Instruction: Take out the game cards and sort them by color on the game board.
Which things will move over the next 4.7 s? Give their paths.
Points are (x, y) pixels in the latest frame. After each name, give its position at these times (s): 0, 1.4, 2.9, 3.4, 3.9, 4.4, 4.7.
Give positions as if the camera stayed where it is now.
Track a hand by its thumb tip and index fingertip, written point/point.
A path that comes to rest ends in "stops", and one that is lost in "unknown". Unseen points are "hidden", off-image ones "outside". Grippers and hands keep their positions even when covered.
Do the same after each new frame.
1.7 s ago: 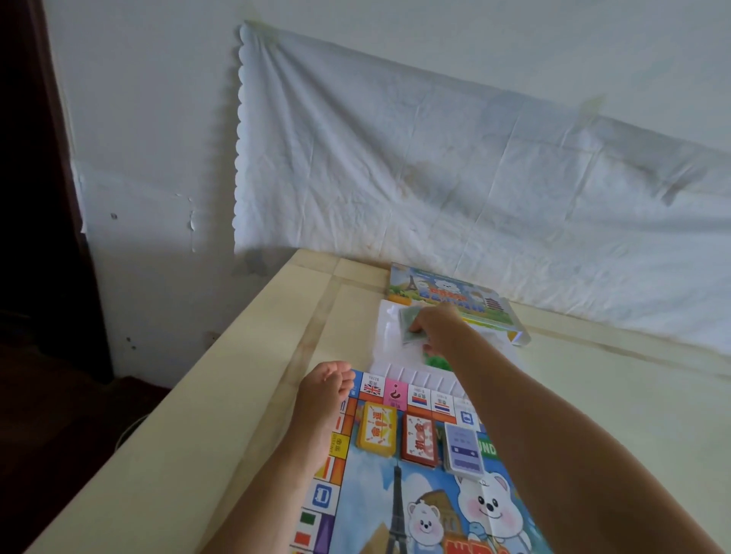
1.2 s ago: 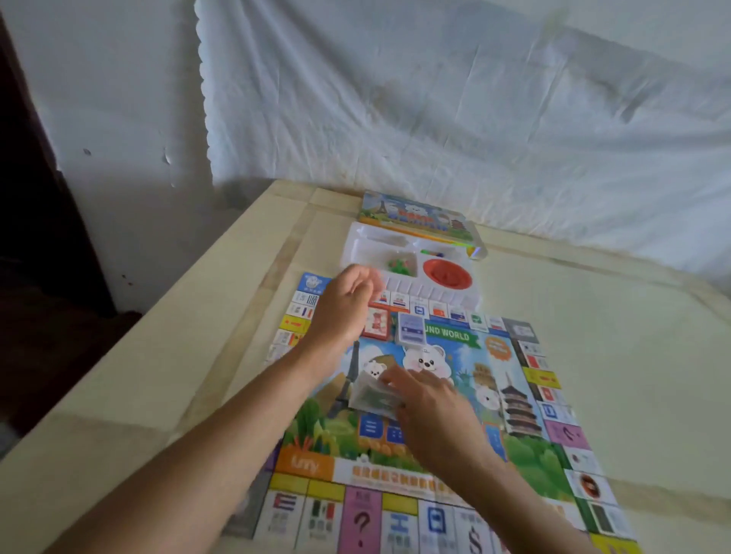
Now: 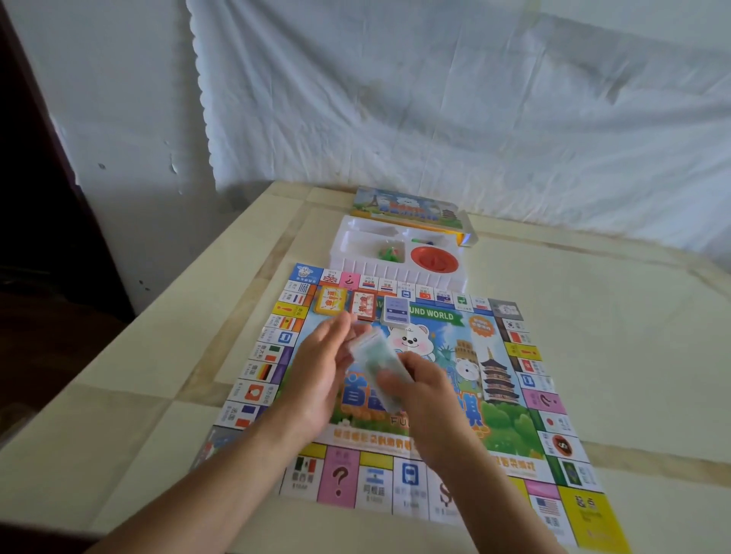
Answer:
stack of mixed-color play money: (379, 366) (367, 334) (357, 341) (359, 345) (353, 343) (344, 341) (346, 339)
small bunch of reddish-brown play money: hidden hidden (369, 337) (370, 331) (389, 329) (382, 326) (388, 324)
left hand: (355, 315)/(368, 329) (373, 323)/(382, 325) (365, 321)/(381, 325) (366, 337)/(384, 333) (361, 333)/(374, 329) (357, 332)/(361, 324) (350, 334)/(355, 323)
right hand: (374, 371)/(370, 368) (383, 338)/(371, 338) (381, 339)/(368, 333) (367, 342)/(382, 329) (388, 331)/(382, 329) (385, 327)/(373, 337) (392, 329)/(380, 321)

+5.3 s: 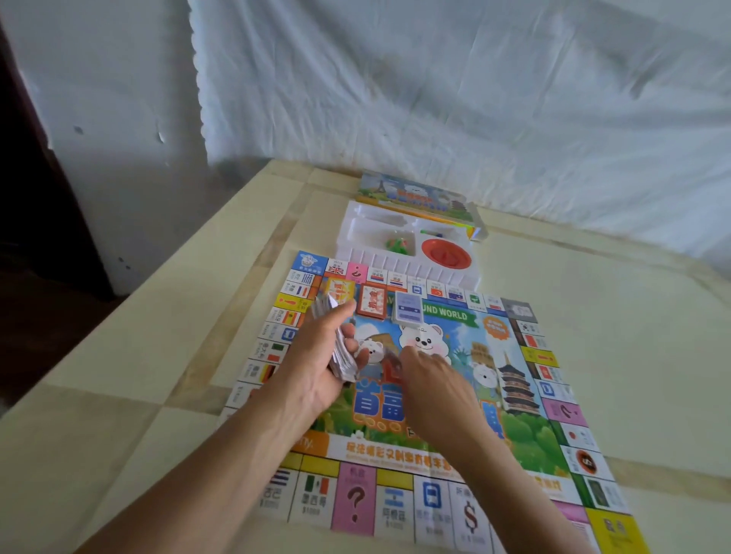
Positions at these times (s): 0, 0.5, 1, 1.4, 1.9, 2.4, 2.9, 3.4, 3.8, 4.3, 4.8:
stack of mixed-color play money: (335, 339) (361, 350) (358, 352) (356, 355) (357, 356) (370, 347) (373, 349) (371, 349) (374, 342) stops
small bunch of reddish-brown play money: (394, 358) (407, 352) (439, 326) (442, 319) stops
left hand: (357, 301)/(350, 301) (399, 341)/(392, 311) (397, 344)/(389, 313) (390, 342)/(386, 315) (389, 342)/(385, 314) (378, 315)/(396, 315) (391, 322)/(389, 307) (384, 318)/(389, 309) (384, 323)/(385, 301) (383, 318)/(385, 299) (382, 316)/(389, 304)
right hand: (413, 363)/(404, 360) (398, 352)/(385, 355) (443, 329)/(447, 332) (448, 319)/(455, 318) (450, 313)/(456, 315) (380, 340)/(382, 340) (385, 346)/(385, 332) (398, 354)/(393, 326) (388, 352)/(385, 335) (378, 357)/(382, 327) (378, 357)/(373, 326)

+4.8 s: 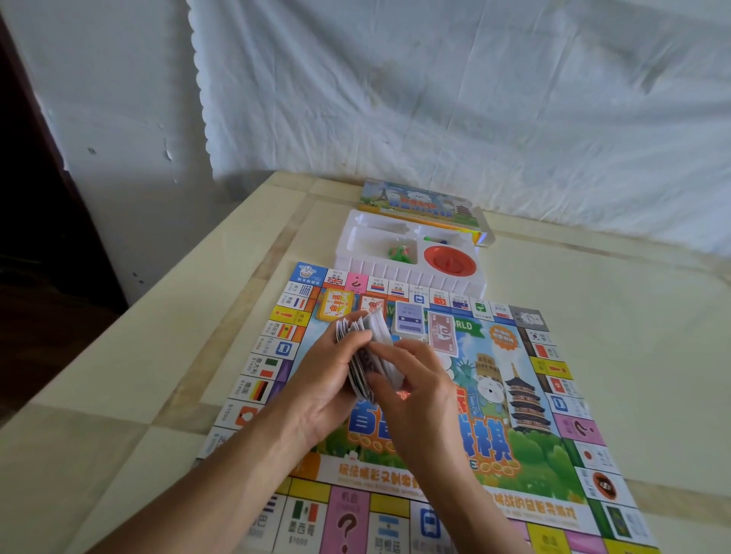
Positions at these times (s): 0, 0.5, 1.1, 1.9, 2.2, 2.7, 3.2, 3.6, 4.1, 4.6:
left hand: (376, 329)/(384, 316) (374, 332)/(387, 319) (376, 332)/(389, 321) (378, 332)/(398, 319) (382, 332)/(397, 316) (382, 332)/(402, 320) (384, 334)/(397, 316) (385, 332)/(393, 315) (384, 329)/(397, 321) (366, 331)/(390, 310)
right hand: (372, 373)/(366, 339) (397, 360)/(379, 344) (389, 363)/(369, 346) (393, 354)/(378, 354) (390, 352)/(379, 358) (394, 359)/(380, 359) (374, 358)/(372, 366) (381, 357)/(373, 371) (384, 364)/(372, 372) (385, 362)/(376, 368)

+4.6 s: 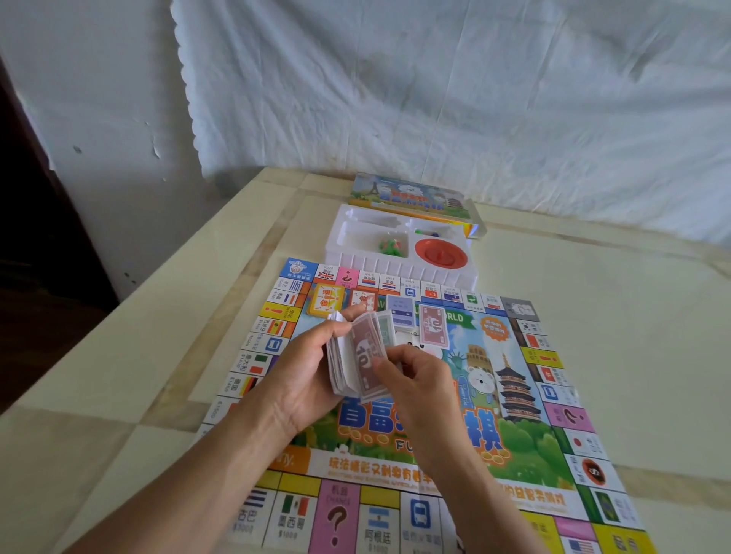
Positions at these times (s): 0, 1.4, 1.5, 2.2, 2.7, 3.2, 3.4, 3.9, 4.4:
stack of mixed-color play money: (358, 356) (333, 366) (331, 365) (346, 333) (327, 349) (350, 374) (352, 375) (345, 373) (346, 374)
small bunch of reddish-brown play money: (368, 354) (347, 355) (346, 355) (332, 372) (388, 388) (389, 387) (387, 391) (411, 367) (390, 363)
left hand: (355, 325)/(378, 303) (350, 311)/(365, 318) (350, 310)/(368, 321) (338, 312)/(351, 315) (345, 337)/(343, 309) (361, 357)/(373, 318) (363, 361)/(375, 321) (366, 350)/(367, 331) (386, 356)/(372, 322)
right hand: (374, 355)/(365, 361) (364, 355)/(358, 372) (363, 357)/(356, 372) (360, 371)/(343, 359) (409, 379)/(408, 379) (409, 382)/(405, 378) (415, 392)/(404, 383) (416, 379)/(399, 379) (399, 376)/(381, 378)

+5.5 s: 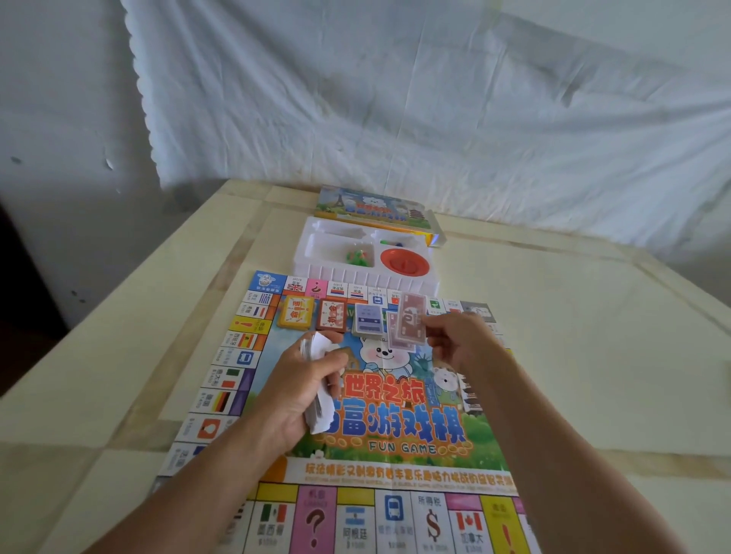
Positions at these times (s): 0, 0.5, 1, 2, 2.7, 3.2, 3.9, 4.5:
stack of mixed-color play money: (318, 382) (318, 383) (319, 383) (337, 372) stops
left hand: (348, 358)/(346, 344) (347, 359)/(347, 344) (349, 358)/(347, 345) (333, 325)/(351, 330) (343, 339)/(355, 329) (333, 343)/(345, 325) (347, 340)/(357, 332) (340, 337)/(349, 327)
right hand: (420, 329)/(422, 331) (411, 330)/(415, 334) (411, 331)/(415, 338) (357, 372)/(353, 347) (351, 376)/(346, 347) (360, 360)/(341, 371) (357, 374)/(349, 339) (356, 368)/(343, 377)

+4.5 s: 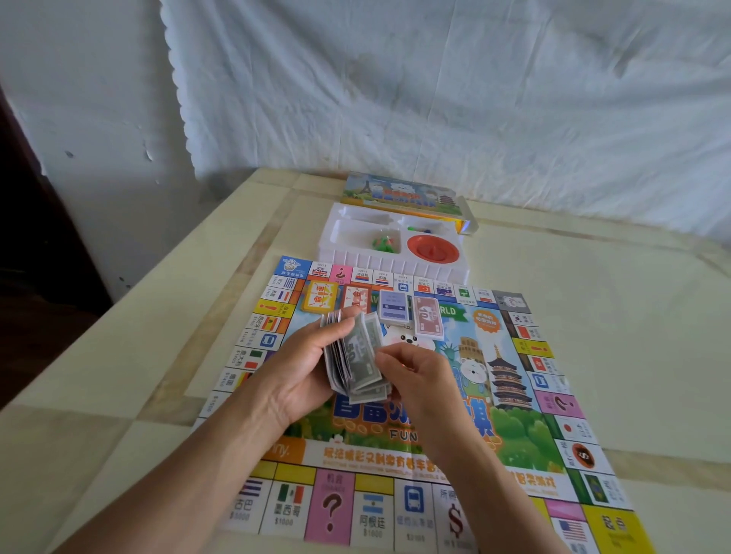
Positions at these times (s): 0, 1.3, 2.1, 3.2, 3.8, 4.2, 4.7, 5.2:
left hand: (362, 322)/(371, 311) (369, 326)/(375, 311) (366, 333)/(377, 316) (341, 325)/(372, 309) (369, 348)/(357, 302) (367, 338)/(367, 323) (361, 336)/(371, 335) (358, 334)/(356, 322)
right hand: (377, 353)/(363, 363) (362, 358)/(360, 364) (361, 360)/(359, 363) (377, 357)/(371, 361) (385, 352)/(375, 352) (394, 349)/(386, 354) (394, 353)/(389, 355) (389, 359)/(381, 347)

